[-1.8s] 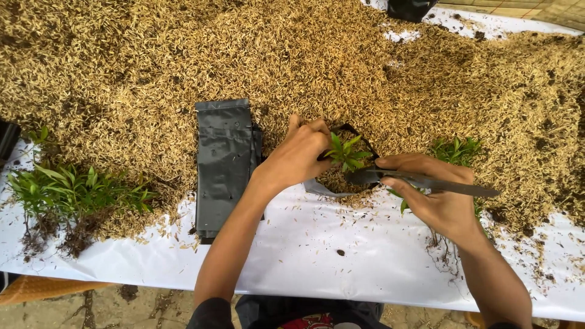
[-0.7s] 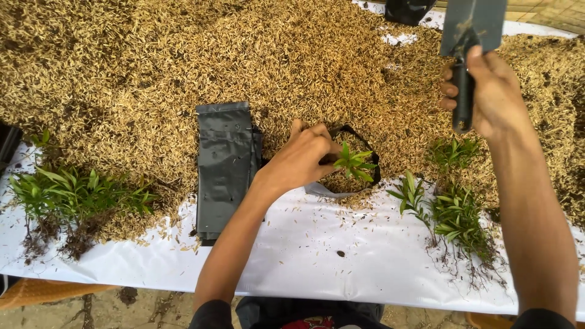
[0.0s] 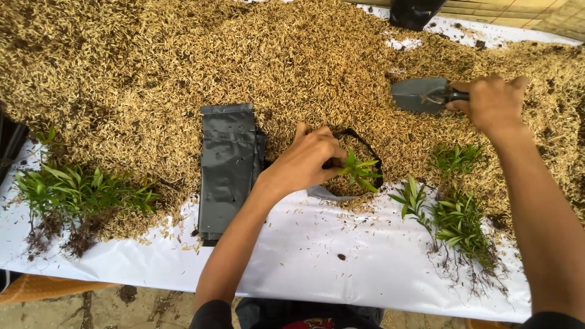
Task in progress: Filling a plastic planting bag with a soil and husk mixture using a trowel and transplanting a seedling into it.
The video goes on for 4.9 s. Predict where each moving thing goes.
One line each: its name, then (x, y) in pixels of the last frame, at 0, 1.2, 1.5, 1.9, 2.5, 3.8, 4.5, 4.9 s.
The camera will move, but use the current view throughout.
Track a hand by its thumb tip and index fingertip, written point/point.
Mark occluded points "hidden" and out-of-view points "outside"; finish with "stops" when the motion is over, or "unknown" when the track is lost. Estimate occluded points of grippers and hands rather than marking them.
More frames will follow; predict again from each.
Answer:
dark metal garden trowel: (437, 95) (411, 118) (403, 124) (408, 127) (428, 153) (410, 151) (420, 188) (383, 192)
left hand: (346, 180)/(345, 169) (317, 139)/(321, 131) (316, 139)/(322, 135) (309, 143)/(335, 140) (314, 148)/(339, 151) (325, 174)/(335, 165) (334, 179)/(334, 165) (334, 170)/(335, 160)
right hand: (451, 107)/(473, 102) (429, 139)/(427, 104) (418, 140)/(418, 104) (428, 141)/(427, 105) (444, 153)/(451, 124) (382, 163)/(380, 148) (374, 182)/(377, 176) (361, 191)/(363, 190)

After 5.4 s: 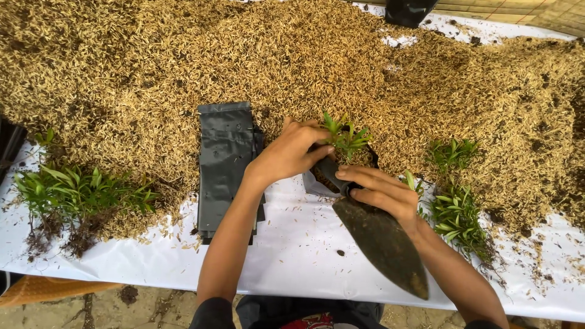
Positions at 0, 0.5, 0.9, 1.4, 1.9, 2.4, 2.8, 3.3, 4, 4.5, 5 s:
dark metal garden trowel: (368, 223) (411, 215) (414, 209) (423, 178) (424, 160) (410, 132) (409, 138) (438, 79) (394, 94) (420, 80) (409, 123)
left hand: (330, 154)/(333, 149) (326, 161)/(331, 146) (323, 171)/(324, 162) (328, 171)/(328, 164) (316, 151)/(323, 147) (317, 155)/(323, 144) (318, 155)/(325, 147) (321, 149)/(325, 149) (318, 150)/(325, 146) (313, 140)/(325, 134) (314, 141)/(317, 141)
right hand: (348, 202)/(349, 197) (386, 201)/(382, 199) (389, 192)/(386, 194) (382, 176)/(389, 175) (378, 157)/(383, 152) (369, 138)/(374, 133) (375, 146)/(380, 139) (434, 98)/(433, 91) (405, 100)/(403, 90) (436, 84)/(441, 74) (432, 124)/(430, 108)

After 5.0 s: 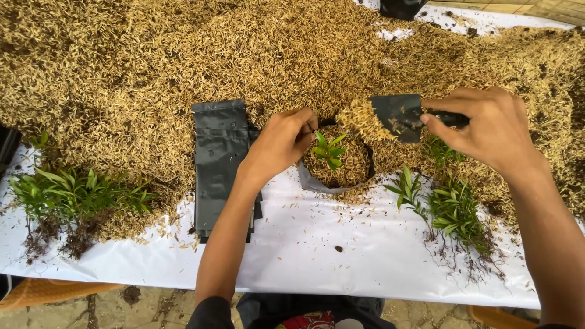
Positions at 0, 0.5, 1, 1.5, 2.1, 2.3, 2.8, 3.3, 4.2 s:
dark metal garden trowel: (405, 117) (389, 121) (427, 69) (397, 100) (411, 140) (433, 140) (417, 171) (420, 181) (435, 138)
left hand: (310, 137)/(312, 137) (308, 127)/(322, 123) (312, 150)/(316, 154) (311, 160)/(326, 146) (321, 162)/(326, 151) (322, 164)/(326, 152) (329, 163)/(329, 154) (315, 163)/(322, 149) (328, 167)/(327, 157)
right hand: (427, 117)/(425, 101) (403, 112)/(414, 95) (430, 108)/(424, 99) (372, 122)/(373, 112) (372, 140)/(377, 134) (395, 143)/(399, 136) (384, 169)/(393, 169) (380, 182)/(390, 180) (394, 150)/(396, 134)

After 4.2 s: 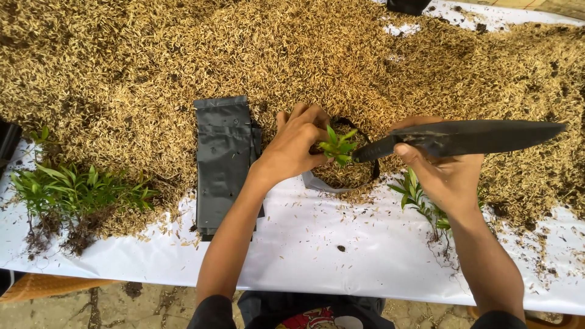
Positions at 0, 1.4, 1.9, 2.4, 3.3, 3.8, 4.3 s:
dark metal garden trowel: (444, 138) (400, 86) (406, 75) (414, 94) (407, 117) (419, 138) (415, 120)
left hand: (332, 166)/(331, 155) (320, 153)/(325, 148) (318, 149)/(323, 144) (317, 136)/(323, 130) (321, 139)/(337, 119) (327, 149)/(325, 148) (321, 151)/(327, 133)
right hand: (402, 150)/(404, 133) (415, 91)/(416, 81) (424, 82)/(423, 75) (441, 96)/(439, 84) (426, 121)/(428, 98) (438, 147)/(438, 120) (428, 116)/(439, 93)

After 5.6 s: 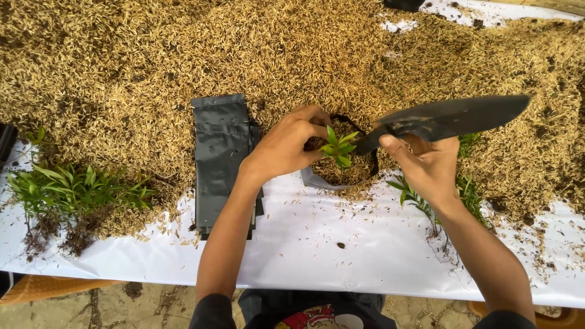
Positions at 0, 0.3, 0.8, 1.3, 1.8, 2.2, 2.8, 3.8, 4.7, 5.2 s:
dark metal garden trowel: (430, 122) (420, 139) (424, 150) (433, 150) (423, 152) (440, 169) (446, 146) (491, 54) (398, 79) (404, 67)
left hand: (321, 156)/(332, 144) (319, 159)/(328, 144) (322, 167)/(330, 147) (326, 157)/(332, 147) (319, 154)/(326, 142) (320, 160)/(325, 147) (318, 148)/(327, 137) (321, 143)/(323, 136) (319, 132)/(311, 120) (316, 128)/(312, 121)
right hand: (384, 135)/(388, 124) (375, 149)/(378, 133) (372, 155)/(376, 140) (380, 147)/(387, 137) (372, 157)/(376, 143) (382, 166)/(391, 159) (395, 145)/(401, 131) (447, 75)/(447, 70) (414, 85)/(414, 69) (422, 72)/(426, 61)

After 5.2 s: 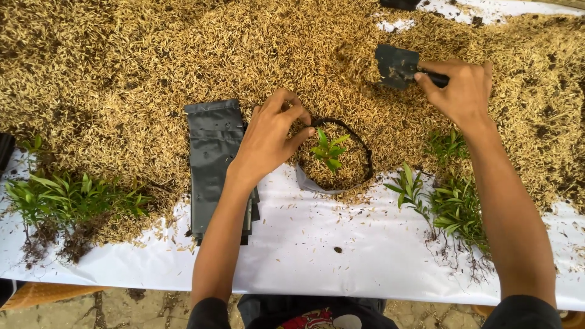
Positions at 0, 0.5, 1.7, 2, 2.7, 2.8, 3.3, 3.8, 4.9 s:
dark metal garden trowel: (400, 68) (403, 110) (404, 122) (411, 112) (423, 70) (417, 68) (394, 92) (388, 114) (414, 145)
left hand: (310, 133)/(306, 126) (310, 131)/(308, 127) (317, 136)/(325, 129) (318, 138)/(335, 131) (311, 140)/(322, 127) (313, 150)/(322, 124) (305, 194)/(327, 110) (309, 194)/(324, 114) (311, 200)/(327, 117)
right hand: (418, 73)/(423, 61) (426, 109)/(424, 94) (420, 117)/(425, 104) (442, 111)/(440, 95) (395, 110)/(395, 86) (382, 107)/(390, 83) (363, 122)/(369, 108) (352, 133)/(354, 118) (376, 158)/(380, 137)

